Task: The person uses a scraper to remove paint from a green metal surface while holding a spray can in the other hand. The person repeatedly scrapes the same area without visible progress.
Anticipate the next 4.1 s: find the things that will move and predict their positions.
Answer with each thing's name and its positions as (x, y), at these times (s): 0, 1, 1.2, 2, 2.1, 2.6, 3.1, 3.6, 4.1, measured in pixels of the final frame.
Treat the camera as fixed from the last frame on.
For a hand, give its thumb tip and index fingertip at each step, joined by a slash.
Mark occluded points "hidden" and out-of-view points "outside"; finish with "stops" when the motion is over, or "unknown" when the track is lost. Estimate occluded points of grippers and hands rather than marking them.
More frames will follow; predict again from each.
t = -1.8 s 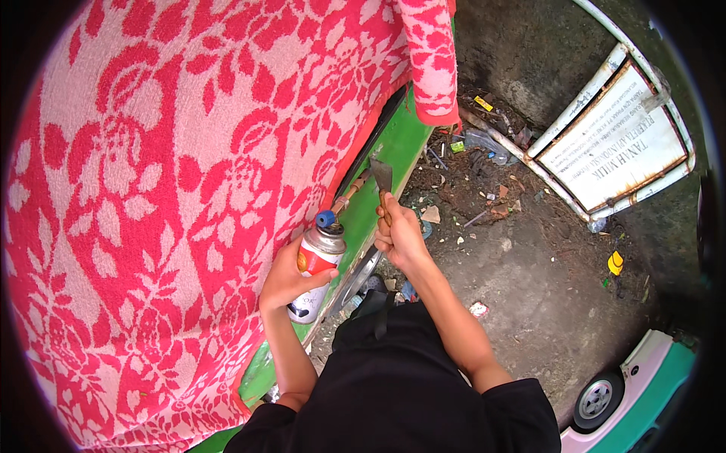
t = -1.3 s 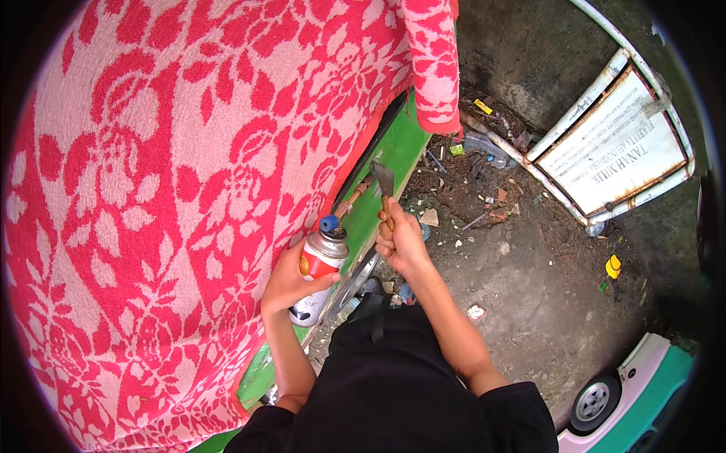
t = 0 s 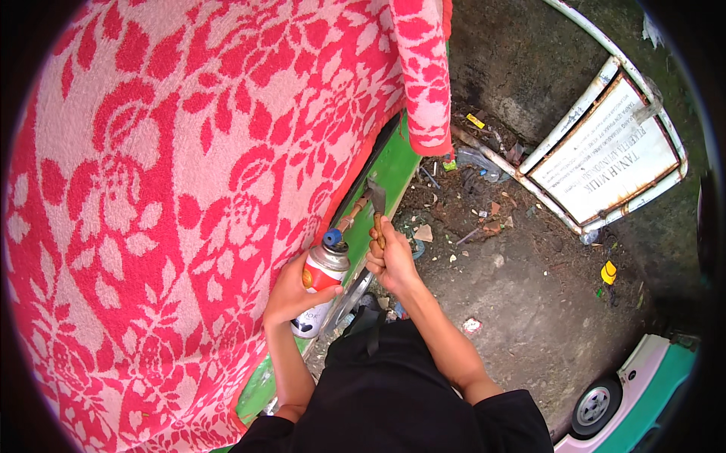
red and white gas can with torch nozzle: (321, 279) (328, 273) (328, 268) (325, 274) (326, 273) (324, 277) (321, 281) (327, 273) (333, 267)
metal scraper with wooden handle: (378, 213) (382, 214) (380, 212) (381, 214) (384, 207) (384, 203) (383, 200) (391, 194) (394, 201)
left hand: (342, 291)/(329, 256) (349, 281)/(335, 250) (349, 275)/(335, 246) (345, 281)/(333, 249) (346, 281)/(334, 249) (345, 286)/(334, 255) (341, 290)/(328, 257) (348, 279)/(335, 249) (354, 274)/(340, 244)
right hand: (386, 214)/(377, 234) (389, 214)/(381, 233) (388, 213)/(378, 233) (391, 213)/(380, 233) (391, 210)/(381, 230) (390, 207)/(380, 226) (390, 204)/(379, 224) (397, 195)/(385, 213) (401, 203)/(392, 223)

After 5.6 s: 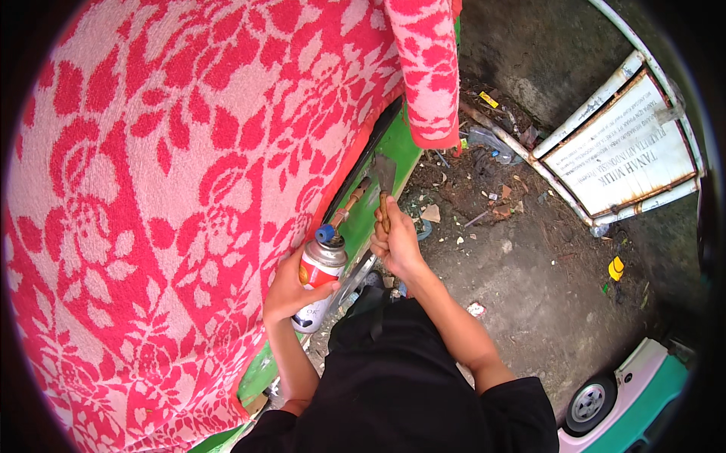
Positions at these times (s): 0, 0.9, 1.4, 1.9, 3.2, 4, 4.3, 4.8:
red and white gas can with torch nozzle: (319, 273) (333, 285) (343, 288) (335, 294) (333, 294) (338, 288) (342, 285) (345, 285)
metal scraper with wooden handle: (383, 191) (410, 228) (405, 238) (378, 233) (383, 223) (380, 222) stops
left hand: (340, 286)/(326, 251) (354, 294)/(339, 264) (362, 298)/(347, 270) (354, 304)/(342, 276) (352, 302)/(339, 279) (357, 294)/(343, 274) (362, 292)/(347, 272) (365, 289)/(350, 271)
right hand: (390, 200)/(379, 223) (415, 232)/(404, 250) (410, 244)/(402, 249) (382, 242)/(378, 246) (384, 231)/(392, 231) stops

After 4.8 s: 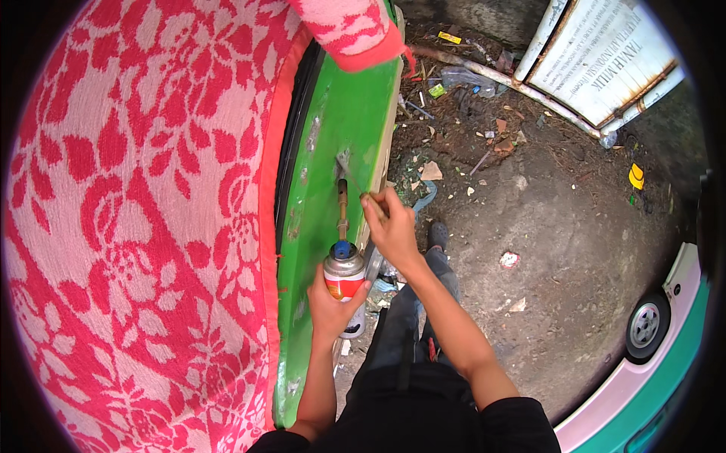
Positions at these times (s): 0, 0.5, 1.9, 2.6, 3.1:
red and white gas can with torch nozzle: (344, 283) (345, 286) (361, 270) (409, 321) (388, 390)
metal scraper with wooden handle: (360, 190) (362, 196) (421, 199) (485, 236) (467, 342)
left hand: (368, 282)/(345, 266) (370, 284)/(346, 269) (385, 270)/(360, 251) (434, 321)/(403, 308) (405, 393)/(388, 377)
right hand: (366, 199)/(374, 201) (365, 205)/(374, 207) (426, 205)/(433, 210) (492, 243)/(498, 244) (469, 344)/(473, 341)

